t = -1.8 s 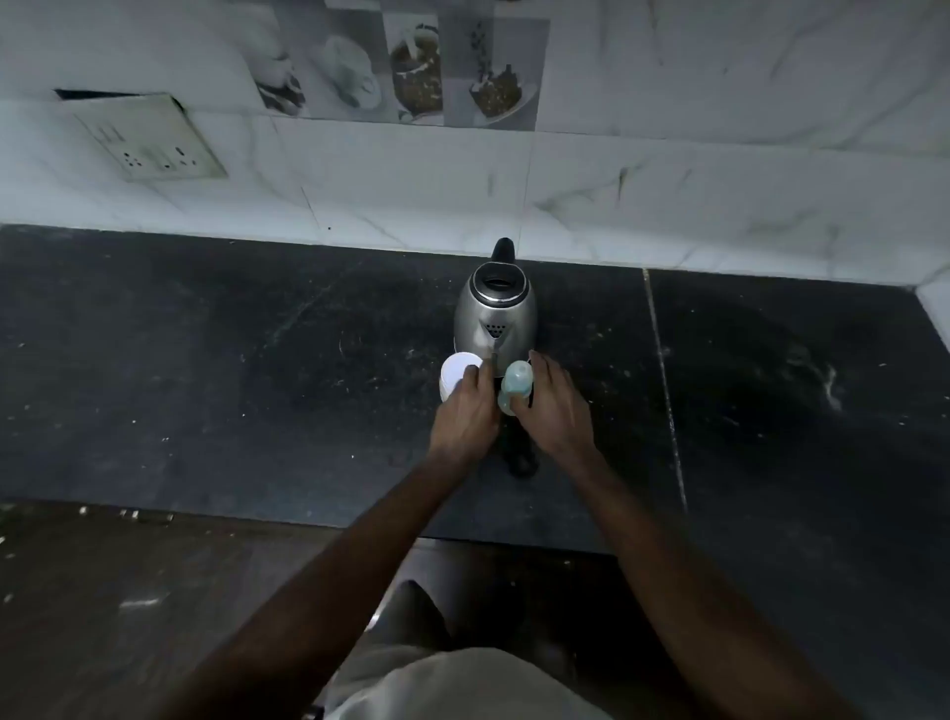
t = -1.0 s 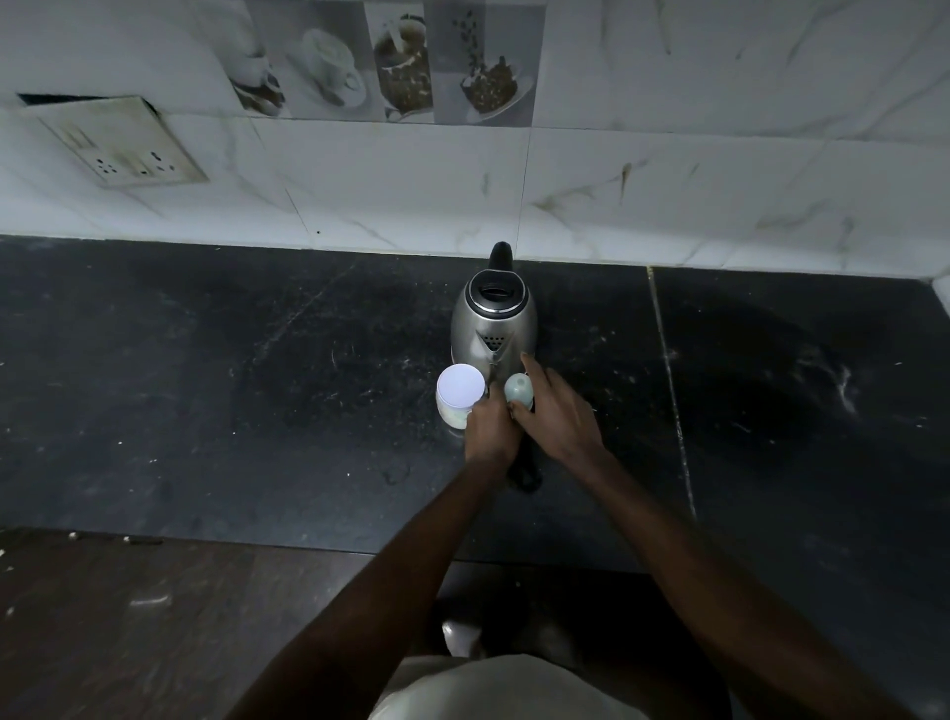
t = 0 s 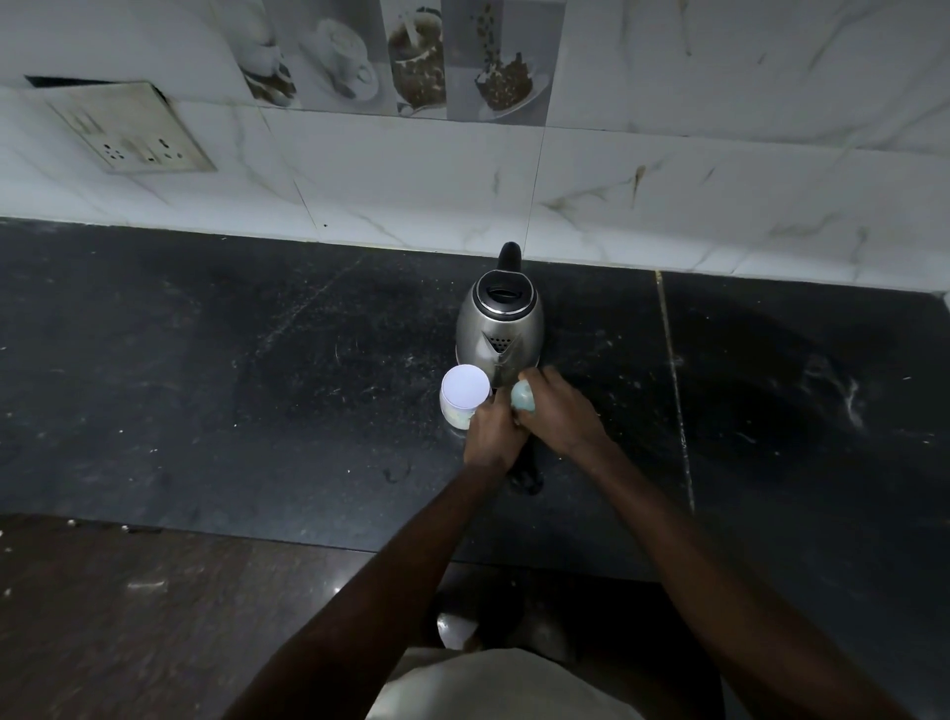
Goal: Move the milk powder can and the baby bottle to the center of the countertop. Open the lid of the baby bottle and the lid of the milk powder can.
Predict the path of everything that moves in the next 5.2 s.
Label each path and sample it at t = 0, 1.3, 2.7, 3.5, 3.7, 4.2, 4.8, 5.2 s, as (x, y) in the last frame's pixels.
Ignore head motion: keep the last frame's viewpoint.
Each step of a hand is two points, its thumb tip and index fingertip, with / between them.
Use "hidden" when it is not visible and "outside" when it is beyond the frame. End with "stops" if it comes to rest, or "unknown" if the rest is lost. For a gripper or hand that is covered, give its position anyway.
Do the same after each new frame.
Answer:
clear milk powder jar: (460, 413) (461, 449) (436, 493) stops
round lavender-white lid: (465, 386) (455, 432) (432, 471) stops
clear baby bottle: (521, 414) (516, 449) (523, 488) (531, 497) stops
clear dome bottle cap: (522, 395) (527, 426) (538, 467) (545, 477) (545, 478) (544, 481) (602, 456) (606, 491)
teal ring with nipple: (522, 402) (524, 437) (531, 475) (539, 486) (539, 488) (538, 491) (541, 480) (540, 481)
left hand: (522, 419)/(513, 405) (464, 463)/(455, 407) (431, 505)/(420, 443) (476, 549)/(451, 549) (458, 515)/(420, 512) (540, 533)/(511, 492) (551, 505)/(537, 465) (550, 506)/(536, 467)
right hand: (515, 420)/(523, 383) (511, 454)/(533, 419) (554, 487)/(557, 428) (535, 522)/(557, 474) (533, 518)/(553, 470) (535, 508)/(547, 446) (593, 461)/(603, 430) (598, 503)/(612, 473)

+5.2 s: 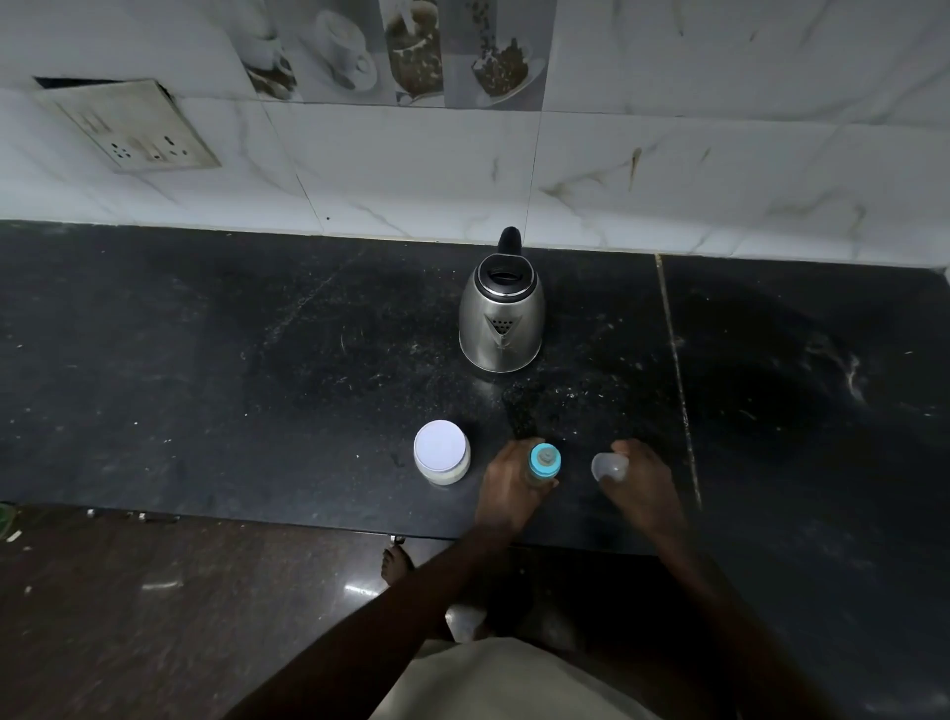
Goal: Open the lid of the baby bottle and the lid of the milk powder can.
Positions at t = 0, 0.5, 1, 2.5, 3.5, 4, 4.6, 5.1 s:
round lavender-white lid: (439, 445) (439, 445) (439, 445) (439, 445) (433, 440) (439, 449) (443, 442) (448, 420)
clear dome bottle cap: (610, 468) hidden hidden (590, 470) stops
teal ring with nipple: (545, 459) (544, 458) (543, 462) (622, 474) stops
left hand: (555, 483)/(541, 445) (556, 476)/(543, 443) (558, 478)/(540, 449) (547, 491)/(522, 424) (462, 455)/(425, 419) (461, 475)/(429, 425) (464, 479)/(426, 419) (461, 483)/(427, 416)
right hand: (603, 479)/(615, 450) (566, 476)/(572, 429) (553, 484)/(541, 449) (642, 493)/(637, 435) (435, 467)/(433, 426) (454, 477)/(415, 426) (454, 470)/(424, 404) (475, 436)/(433, 392)

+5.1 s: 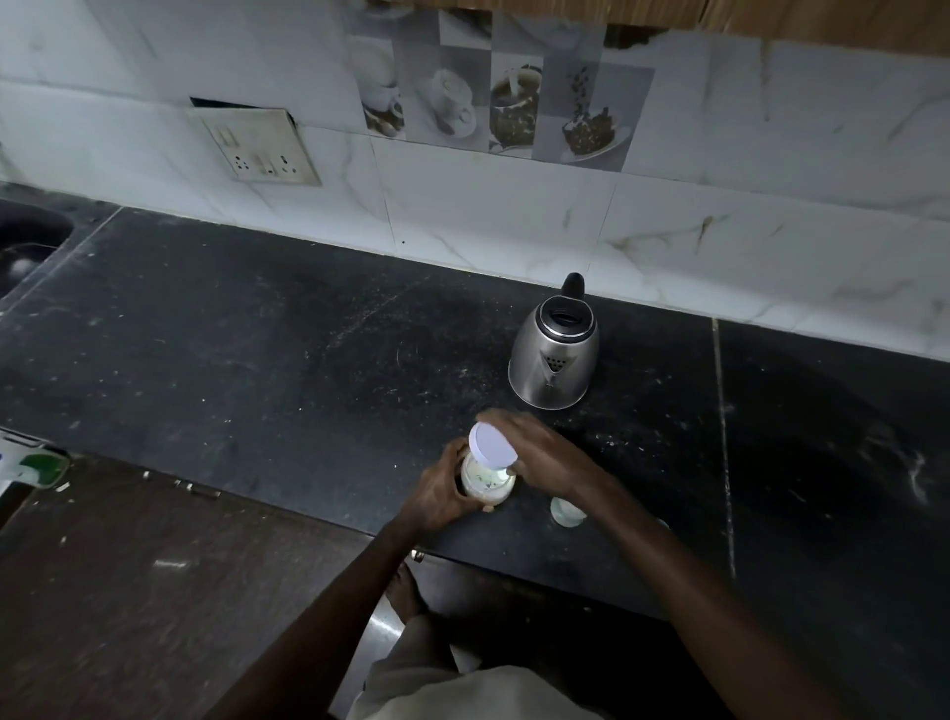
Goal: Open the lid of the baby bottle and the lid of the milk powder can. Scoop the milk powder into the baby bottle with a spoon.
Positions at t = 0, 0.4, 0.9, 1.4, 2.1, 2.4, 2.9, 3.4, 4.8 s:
clear milk powder jar: (487, 478) (487, 478) (487, 478) (487, 478) (480, 486) (489, 491) (493, 484) (507, 490) (505, 489)
round lavender-white lid: (493, 445) (482, 442) (417, 440) (422, 460) stops
left hand: (494, 510)/(470, 439) (500, 486)/(463, 417) (430, 470)/(404, 438) (447, 487)/(420, 443) (498, 507)/(492, 449) (501, 515)/(502, 454) (493, 523)/(497, 455) (503, 511)/(514, 459) (492, 515)/(506, 458)
right hand: (515, 465)/(482, 416) (480, 449)/(483, 453) (533, 434)/(521, 445) (513, 463)/(512, 456) (492, 480)/(493, 482) (494, 494)/(500, 492) (506, 487)/(504, 491) (521, 520)/(517, 511) (501, 494)/(500, 498)

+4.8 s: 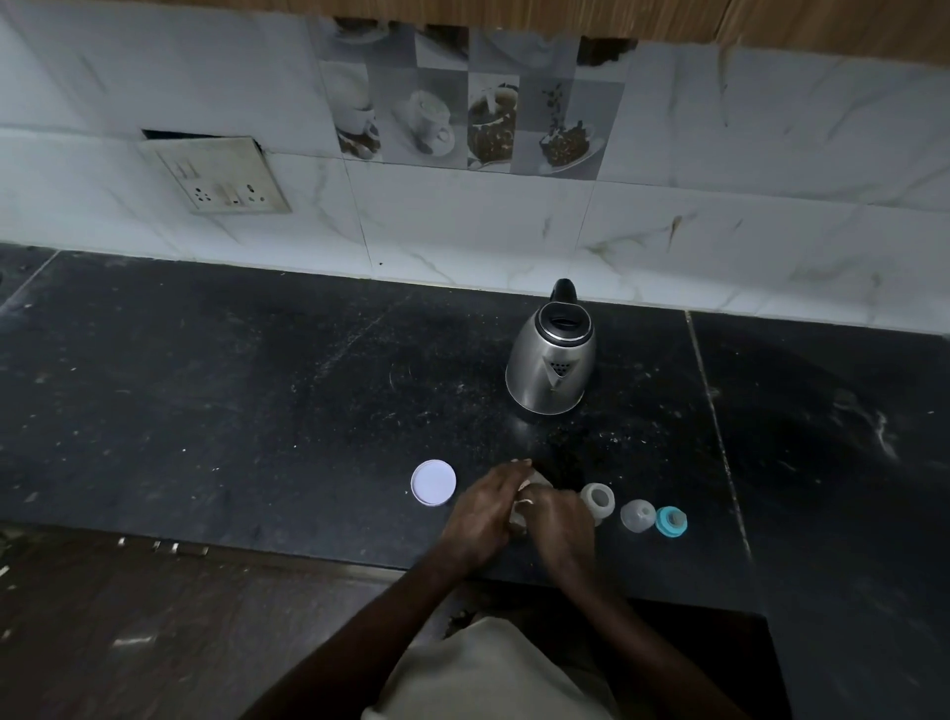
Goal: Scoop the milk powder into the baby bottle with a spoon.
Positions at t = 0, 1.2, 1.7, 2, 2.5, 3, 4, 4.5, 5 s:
clear milk powder jar: (527, 499) (501, 479) stops
small pale green scoop: (524, 502) (567, 479) (627, 501) (620, 499) (606, 502) (608, 499) (606, 455) (502, 474) (503, 482)
left hand: (519, 527)/(525, 467) (523, 518)/(486, 443) (596, 538)/(588, 449) (600, 521)/(586, 450) (601, 518)/(589, 453) (596, 520)/(594, 465) (564, 499)/(560, 435) (443, 520)/(430, 461) (466, 464)/(462, 413)
right hand: (523, 504)/(522, 509) (588, 497)/(590, 492) (650, 512)/(649, 508) (641, 512)/(640, 505) (624, 549)/(625, 529) (621, 554)/(624, 529) (623, 478)/(626, 474) (513, 473)/(510, 468) (536, 445)/(531, 444)

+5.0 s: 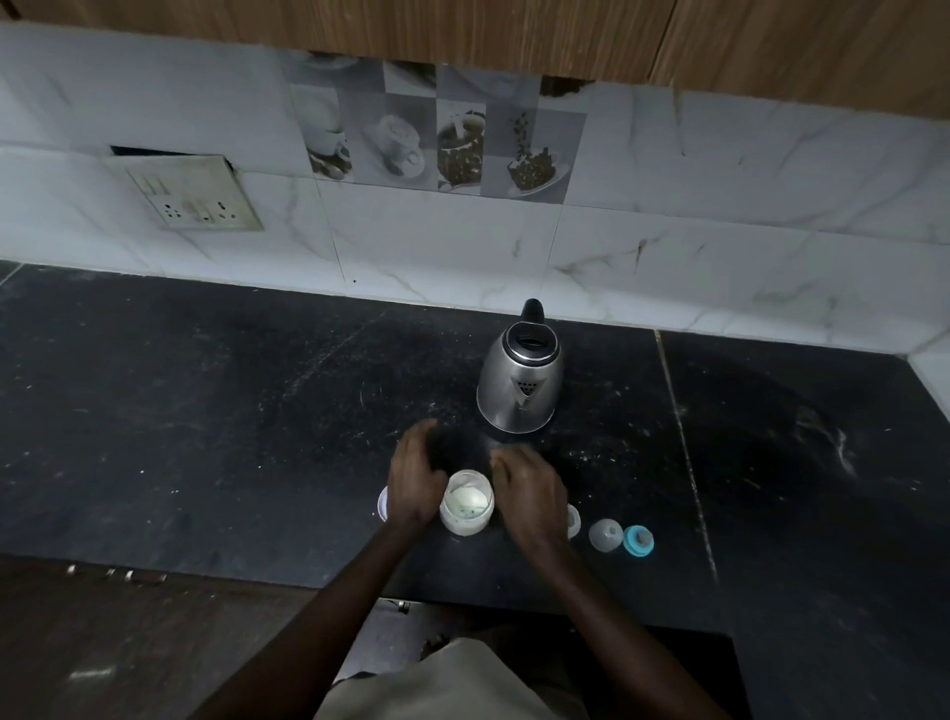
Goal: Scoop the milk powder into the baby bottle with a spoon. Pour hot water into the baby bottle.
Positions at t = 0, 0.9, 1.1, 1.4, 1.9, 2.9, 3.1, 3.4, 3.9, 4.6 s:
steel electric kettle: (521, 374) (527, 373) (535, 386) (556, 401) (583, 414) (587, 423) stops
left hand: (431, 484)/(429, 432) (519, 413)/(484, 342) (528, 424)/(499, 344) (547, 447)/(518, 366) (574, 459)/(549, 382) (565, 465)/(558, 394) (569, 471)/(561, 396) (566, 475)/(557, 401) stops
right hand: (500, 465)/(496, 464) (520, 311)/(522, 329) (531, 325)/(531, 344) (551, 346)/(553, 359) (581, 374)/(585, 381) (588, 403)/(600, 386) (588, 410)/(603, 392) (587, 412)/(602, 390) stops

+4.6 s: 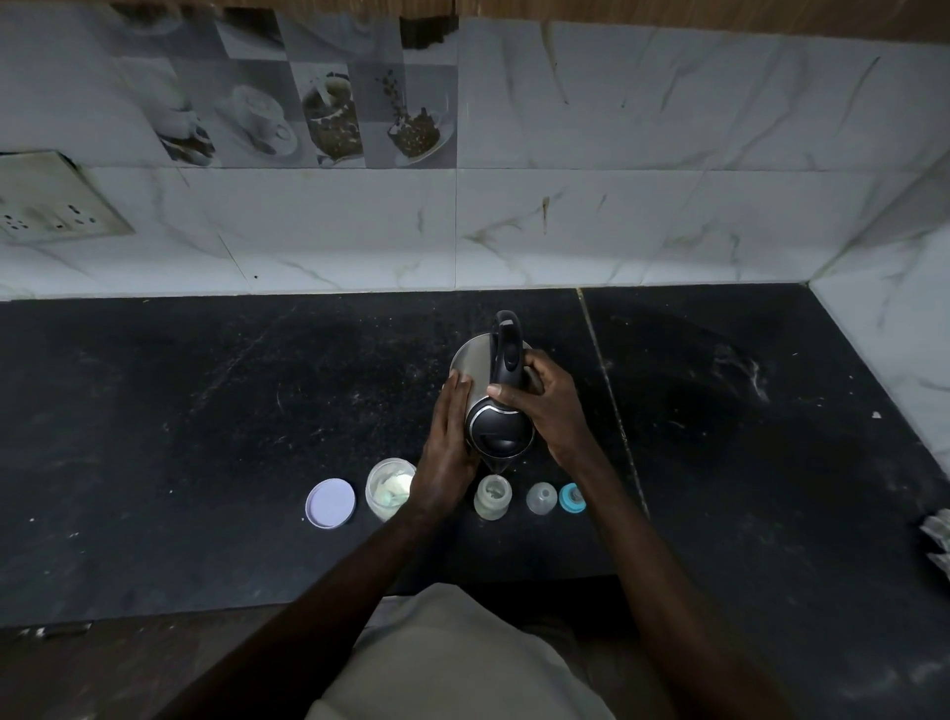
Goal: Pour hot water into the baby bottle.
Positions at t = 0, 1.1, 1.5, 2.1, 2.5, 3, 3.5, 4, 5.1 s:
steel electric kettle: (496, 393) (502, 387) (501, 384) (502, 382) (501, 379) (500, 378) (499, 376) (496, 377) (449, 343)
left hand: (482, 446)/(463, 380) (482, 440)/(466, 375) (484, 438)/(466, 371) (482, 433)/(465, 369) (482, 432)/(464, 367) (482, 431)/(463, 368) (478, 434)/(462, 368) (477, 433)/(460, 368) (433, 381)/(421, 306)
right hand: (491, 390)/(504, 364) (499, 390)/(512, 362) (500, 390)/(513, 364) (498, 386)/(512, 358) (495, 383)/(510, 355) (495, 385)/(510, 355) (493, 384)/(508, 356) (492, 381)/(505, 353) (439, 278)/(446, 304)

